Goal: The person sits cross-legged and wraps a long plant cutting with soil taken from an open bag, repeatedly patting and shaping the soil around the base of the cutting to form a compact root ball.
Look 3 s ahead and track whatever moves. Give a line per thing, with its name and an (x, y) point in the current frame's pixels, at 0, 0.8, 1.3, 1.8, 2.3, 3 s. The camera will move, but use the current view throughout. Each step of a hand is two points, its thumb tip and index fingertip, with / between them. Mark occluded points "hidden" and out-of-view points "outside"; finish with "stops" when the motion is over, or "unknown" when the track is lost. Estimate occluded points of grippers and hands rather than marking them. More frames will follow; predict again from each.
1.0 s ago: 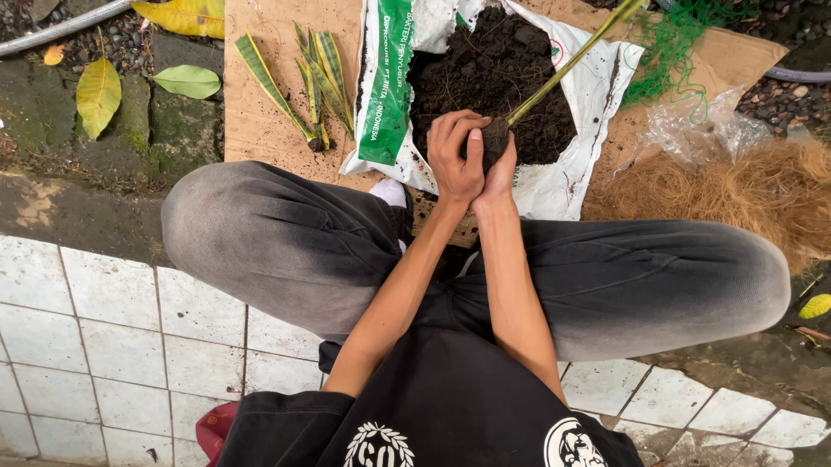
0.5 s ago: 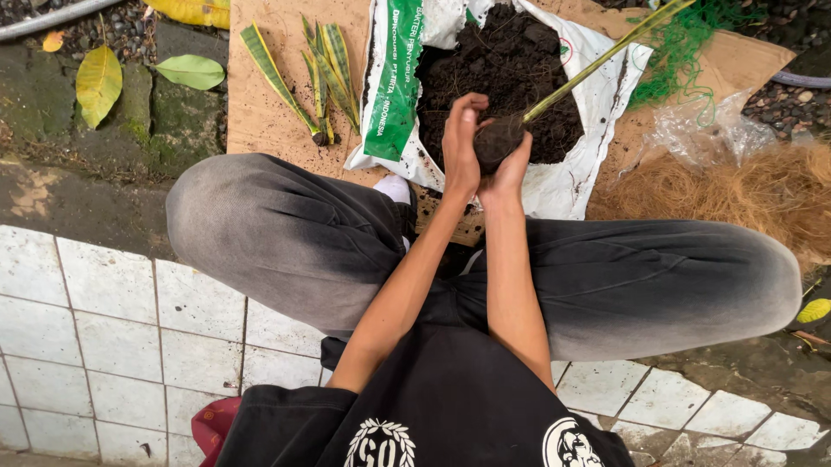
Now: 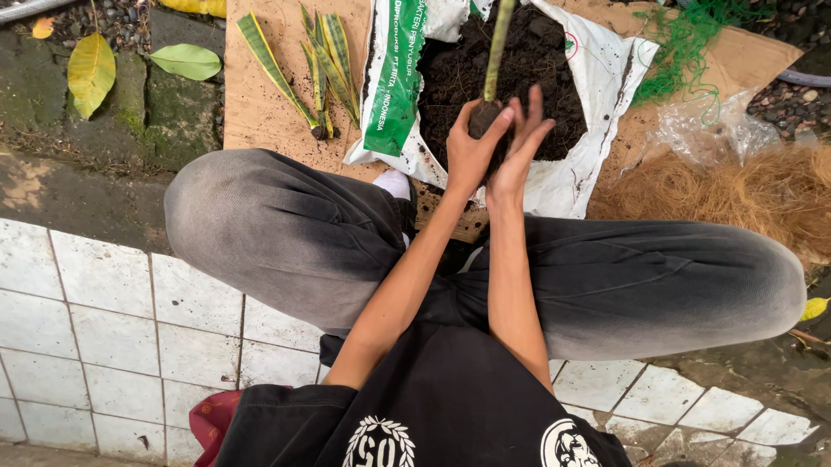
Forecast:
long plant cutting with soil root ball: (488, 125) (493, 132) (486, 129) (486, 133) (505, 148) (468, 136)
left hand: (509, 116)/(495, 112) (489, 110)/(493, 113) (489, 114)/(499, 124) (479, 102)/(480, 99) (520, 144)/(514, 136) (478, 122)/(478, 122)
right hand: (551, 126)/(536, 89) (537, 116)/(549, 92) (509, 113)/(508, 95) (538, 129)/(505, 115) (523, 127)/(495, 128) (519, 127)/(494, 116)

